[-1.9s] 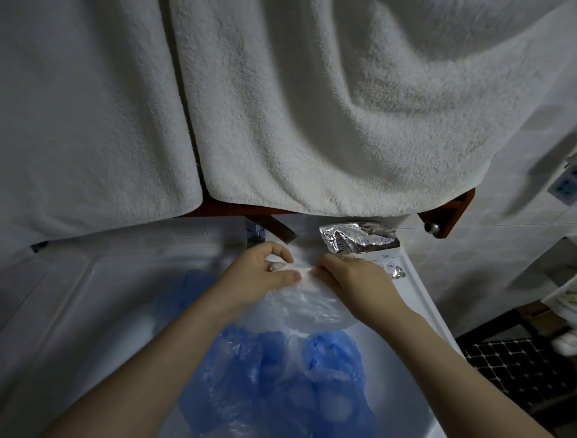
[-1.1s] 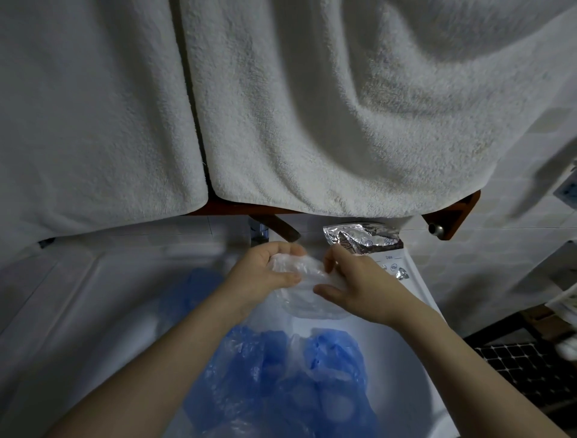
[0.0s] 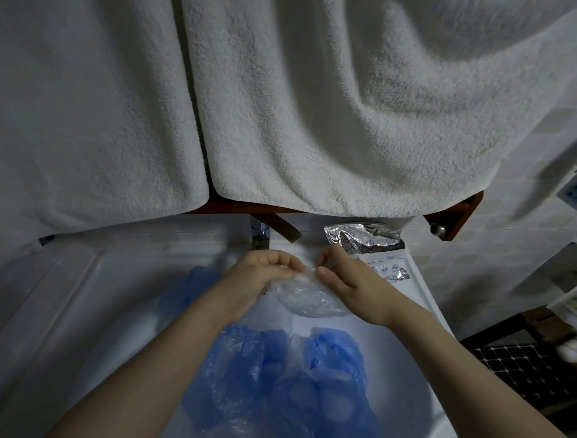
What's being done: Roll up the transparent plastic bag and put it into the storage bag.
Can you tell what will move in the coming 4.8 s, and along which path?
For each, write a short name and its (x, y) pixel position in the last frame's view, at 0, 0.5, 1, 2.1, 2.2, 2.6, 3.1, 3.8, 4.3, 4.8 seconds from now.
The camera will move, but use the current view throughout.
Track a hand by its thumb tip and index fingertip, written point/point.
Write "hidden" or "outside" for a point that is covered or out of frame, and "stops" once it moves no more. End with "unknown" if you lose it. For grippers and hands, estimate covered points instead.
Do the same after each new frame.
transparent plastic bag: (307, 293) (311, 282) (314, 280) (305, 278) (303, 274) (300, 268) (288, 265) (255, 259) (243, 251) (235, 245)
left hand: (299, 272)/(304, 270) (303, 273)/(302, 270) (285, 265)/(297, 261) (291, 268)/(291, 264) (287, 262)/(287, 256) (290, 260)/(290, 252) (276, 248)/(275, 245) (252, 255)/(246, 252) (250, 247)/(246, 229) (251, 254)/(245, 228)
right hand: (312, 271)/(320, 273) (318, 276)/(325, 275) (331, 266)/(332, 267) (321, 275)/(334, 289) (323, 274)/(325, 274) (323, 272)/(318, 275) (310, 282)/(310, 287) (268, 298)/(257, 284) (254, 295)/(254, 297) (245, 262)/(246, 277)

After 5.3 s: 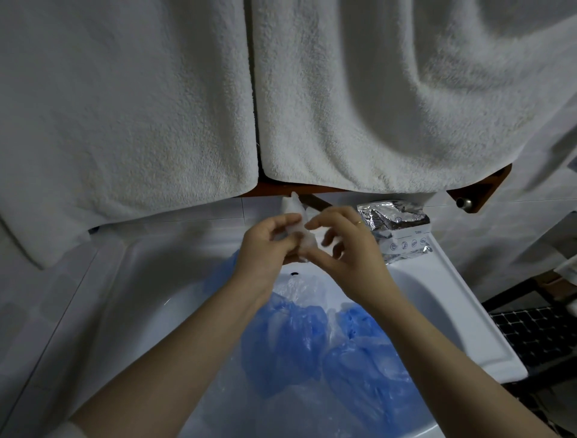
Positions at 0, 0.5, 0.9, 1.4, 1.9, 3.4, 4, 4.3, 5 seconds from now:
transparent plastic bag: (299, 228) (311, 214) (312, 214) (305, 214) (313, 224) (337, 262) (394, 236) (410, 219) (407, 237)
silver foil storage bag: (397, 231) (397, 231) (397, 231) (397, 231) (397, 231) (397, 231) (397, 231) (394, 235) (397, 256)
left hand: (300, 233)/(302, 215) (311, 229)/(317, 219) (299, 222)/(314, 218) (304, 215)/(311, 217) (316, 220)/(323, 224) (344, 252)/(334, 221) (395, 239)/(394, 236) (369, 224)/(364, 211) (376, 231)/(373, 223)
right hand: (296, 245)/(306, 231) (313, 235)/(308, 233) (310, 227)/(322, 215) (299, 247)/(307, 221) (318, 230)/(311, 229) (331, 249)/(328, 249) (399, 232)/(387, 223) (413, 220)/(413, 216) (405, 237)/(405, 240)

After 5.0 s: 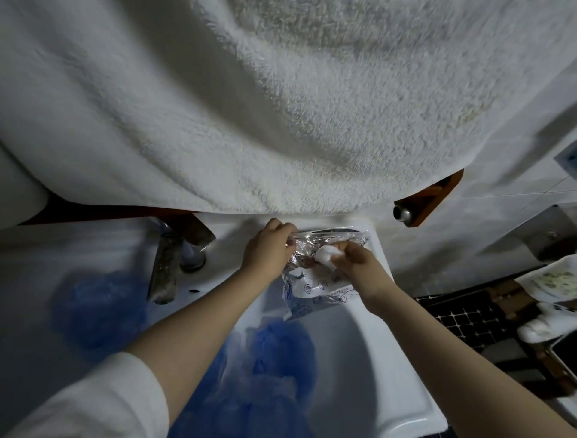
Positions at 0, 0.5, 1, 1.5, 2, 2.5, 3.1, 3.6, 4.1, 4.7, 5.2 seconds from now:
transparent plastic bag: hidden hidden hidden hidden hidden (230, 372) (182, 334) (171, 319) (110, 325) (82, 416) (119, 325)
silver foil storage bag: (317, 275) (315, 291) (317, 343) (334, 273) (308, 246) (292, 283) stops
left hand: (294, 243)/(294, 229) (279, 262)/(288, 263) (292, 267)/(296, 270) (278, 255)/(279, 232) (291, 266)/(309, 256) (227, 319)/(252, 324) (184, 343)/(191, 314) (128, 287)/(136, 262) (119, 286)/(127, 292) (51, 333)/(98, 318) (107, 302)/(71, 309)
right hand: (323, 257)/(326, 258) (329, 249)/(325, 240) (304, 298)/(298, 293) (329, 222)/(330, 229) (327, 220)/(324, 221) (258, 411)/(274, 408) (180, 315)/(186, 316) (199, 251)/(200, 262) (108, 271)/(120, 276) (163, 278)/(173, 284) (188, 282)/(198, 294)

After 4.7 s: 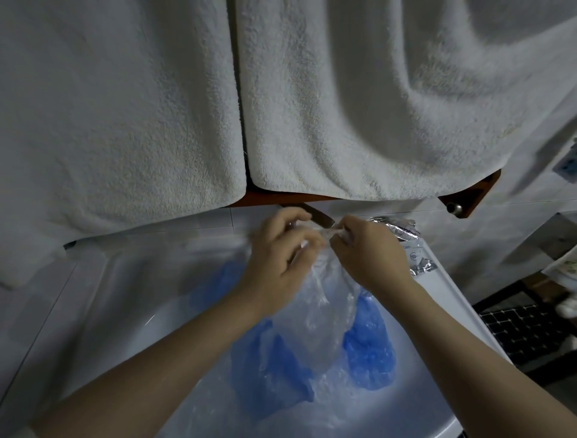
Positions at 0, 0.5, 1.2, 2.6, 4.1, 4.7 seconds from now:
transparent plastic bag: (317, 303) (315, 258) (324, 240) (308, 241) (330, 209) (328, 220)
left hand: (317, 239)/(323, 241) (293, 251)/(274, 255) (254, 214)/(274, 212) (284, 224)/(295, 227) (286, 254)/(301, 253) (303, 243)/(305, 245)
right hand: (338, 229)/(340, 235) (355, 230)/(355, 242) (404, 223)/(385, 221) (303, 312)/(294, 287) (357, 244)/(345, 238) (345, 253)/(345, 251)

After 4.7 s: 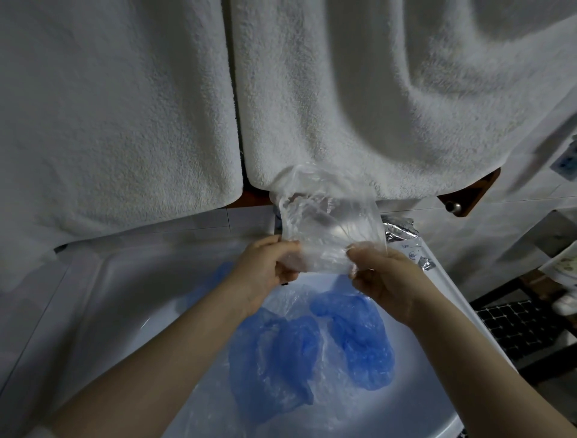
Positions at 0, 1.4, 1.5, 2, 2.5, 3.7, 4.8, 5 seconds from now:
transparent plastic bag: (327, 221) (326, 258) (325, 258) (310, 264) (315, 257) (311, 254) (315, 249) (315, 248)
left hand: (302, 245)/(303, 247) (298, 252)/(296, 230) (298, 250)/(298, 230) (295, 248)/(306, 227) (297, 244)/(309, 239) (301, 256)/(306, 228) (288, 240)/(301, 241) (293, 246)/(297, 229)
right hand: (345, 254)/(344, 253) (364, 247)/(365, 245) (363, 250)/(366, 247) (328, 252)/(328, 235) (335, 257)/(339, 243) (325, 260)/(322, 242) (351, 225)/(355, 226) (347, 239)/(345, 230)

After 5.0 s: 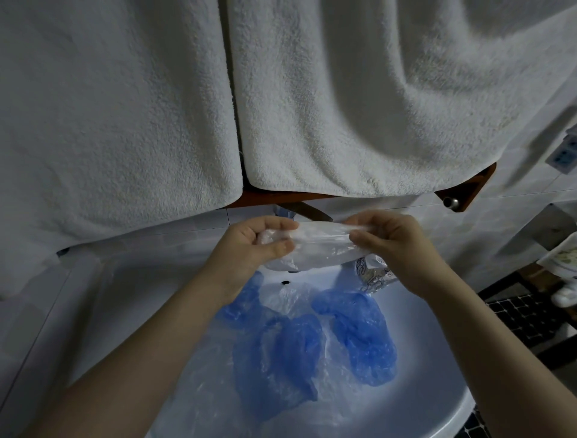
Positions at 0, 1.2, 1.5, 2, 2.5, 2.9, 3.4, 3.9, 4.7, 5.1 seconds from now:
transparent plastic bag: (316, 245) (299, 267) (307, 267) (309, 258) (314, 254) (298, 262) (306, 241) (315, 217) (347, 211) (355, 212)
left hand: (294, 243)/(298, 226) (301, 255)/(292, 245) (290, 255)/(303, 253) (307, 270)/(310, 251) (299, 253)/(297, 253) (293, 264)/(289, 260) (285, 212)/(290, 197) (334, 222)/(355, 231) (363, 214)/(375, 221) (373, 228)/(379, 232)
right hand: (347, 235)/(345, 227) (302, 259)/(301, 249) (322, 254)/(335, 261) (320, 257)/(324, 249) (328, 264)/(331, 246) (312, 263)/(312, 269) (333, 269)/(338, 290) (340, 249)/(332, 261) (375, 240)/(379, 256) (377, 234)/(391, 246)

